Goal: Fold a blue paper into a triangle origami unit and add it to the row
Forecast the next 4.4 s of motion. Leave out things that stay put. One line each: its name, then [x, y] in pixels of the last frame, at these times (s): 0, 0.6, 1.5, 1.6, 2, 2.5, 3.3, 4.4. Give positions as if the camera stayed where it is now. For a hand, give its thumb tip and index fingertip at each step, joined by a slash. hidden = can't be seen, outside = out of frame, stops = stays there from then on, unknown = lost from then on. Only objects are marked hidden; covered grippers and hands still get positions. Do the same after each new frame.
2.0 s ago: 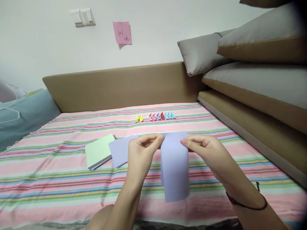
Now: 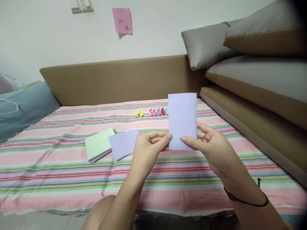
lavender-blue paper sheet: [183, 121] [183, 121] [181, 120] [180, 120] [174, 134] [175, 139] [207, 134] [200, 130]
left hand: [175, 135]/[174, 139] [180, 138]/[177, 140] [173, 135]/[171, 138] [173, 136]/[170, 139] [170, 135]/[169, 139] [170, 136]/[168, 142] [175, 132]/[175, 132] [172, 129]/[174, 129]
right hand: [182, 136]/[181, 124] [182, 135]/[182, 123] [181, 137]/[178, 133] [182, 136]/[179, 136] [177, 144]/[181, 149] [179, 145]/[179, 149] [179, 143]/[179, 136] [172, 147]/[170, 145]

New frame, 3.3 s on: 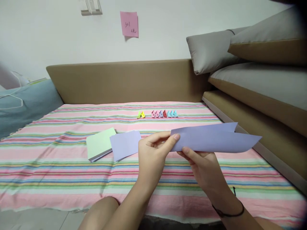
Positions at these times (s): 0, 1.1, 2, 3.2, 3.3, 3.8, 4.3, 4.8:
lavender-blue paper sheet: [211, 139] [205, 135] [195, 131] [190, 132] [191, 133] [189, 132] [188, 131] [183, 130]
left hand: [179, 135]/[179, 136] [176, 133]/[177, 132] [170, 130]/[172, 133] [169, 133]/[170, 134] [169, 133]/[170, 135] [170, 133]/[171, 135] [169, 133]/[170, 134] [164, 132]/[164, 132]
right hand: [182, 146]/[182, 139] [175, 150]/[173, 149] [171, 149]/[171, 151] [174, 141]/[171, 146] [174, 141]/[172, 148] [180, 137]/[174, 142] [189, 134]/[181, 138] [196, 131]/[191, 138]

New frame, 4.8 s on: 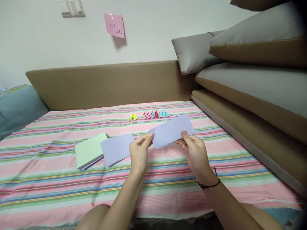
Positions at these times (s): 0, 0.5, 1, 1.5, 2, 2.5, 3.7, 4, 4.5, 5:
lavender-blue paper sheet: [171, 131] [167, 129] [163, 133] [159, 136] [163, 144] [168, 174] [168, 172] stops
left hand: [153, 134]/[153, 134] [145, 131]/[145, 137] [141, 131]/[140, 130] [156, 135]/[161, 138] [161, 140]/[164, 142] [158, 169]/[157, 161] [174, 188]/[179, 181] [176, 191]/[180, 184] [176, 186]/[181, 182] [177, 188]/[181, 182]
right hand: [183, 131]/[179, 137] [184, 134]/[178, 137] [178, 139]/[177, 133] [179, 150]/[171, 145] [172, 154]/[171, 155] [177, 167]/[177, 165] [179, 165]/[182, 164] [179, 167]/[181, 164] [179, 171]/[178, 165] [180, 171]/[178, 165]

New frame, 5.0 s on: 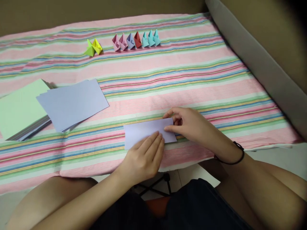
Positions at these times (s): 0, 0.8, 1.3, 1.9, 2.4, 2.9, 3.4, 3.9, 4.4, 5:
lavender-blue paper sheet: [149, 130] [149, 133] [149, 135] [145, 139] [152, 135] [153, 135] [154, 135] [151, 131] [152, 133] [152, 135]
left hand: [160, 150]/[166, 142] [161, 156]/[164, 141] [163, 162]/[164, 146] [127, 139]/[127, 139] [150, 148]/[153, 139] [146, 143]/[151, 132] [142, 141]/[151, 132] stops
right hand: [165, 128]/[163, 120] [167, 127]/[163, 117] [161, 138]/[153, 134] [162, 141]/[151, 136] [161, 140]/[150, 135] [160, 138]/[148, 128] [162, 135]/[148, 125] [153, 139]/[148, 122] [169, 137]/[166, 120] [167, 123]/[159, 118]

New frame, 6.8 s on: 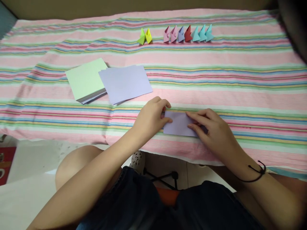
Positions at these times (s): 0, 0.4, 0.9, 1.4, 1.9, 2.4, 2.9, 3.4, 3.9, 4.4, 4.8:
lavender-blue paper sheet: [183, 124] [184, 125] [185, 125] [187, 125] [188, 125] [190, 125] [190, 125] [187, 125] stops
left hand: [169, 119]/[171, 110] [174, 121]/[183, 121] [173, 121]/[183, 118] [172, 123]/[178, 114] [172, 122]/[173, 116] [173, 122]/[174, 116] [174, 123]/[173, 117] [175, 124]/[171, 118] [173, 122]/[182, 117] [172, 121]/[183, 115] [170, 124]/[172, 116]
right hand: [192, 123]/[183, 114] [191, 123]/[183, 114] [192, 123]/[184, 115] [190, 123]/[189, 112] [198, 119]/[193, 109] [220, 113]/[214, 101] [207, 123]/[197, 117] [191, 127]/[184, 114] [191, 127]/[189, 113] [190, 127]/[188, 115] [189, 127]/[187, 115]

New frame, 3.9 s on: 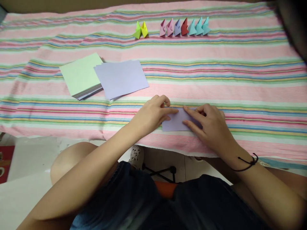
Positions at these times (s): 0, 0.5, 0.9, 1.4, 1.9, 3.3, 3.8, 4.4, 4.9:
lavender-blue paper sheet: [182, 119] [182, 119] [182, 119] [181, 119] [178, 120] [189, 118] [183, 116] [191, 115] [193, 112]
left hand: [168, 117]/[177, 112] [168, 116]/[178, 110] [166, 118]/[168, 111] [179, 142]/[179, 128] [179, 142]/[179, 128] [173, 127]/[175, 120] [175, 117]/[177, 106] [191, 98]/[189, 103] [188, 95]/[190, 100]
right hand: [186, 121]/[184, 107] [186, 121]/[183, 109] [185, 121]/[183, 110] [183, 121]/[181, 109] [184, 119]/[173, 110] [215, 118]/[212, 107] unknown

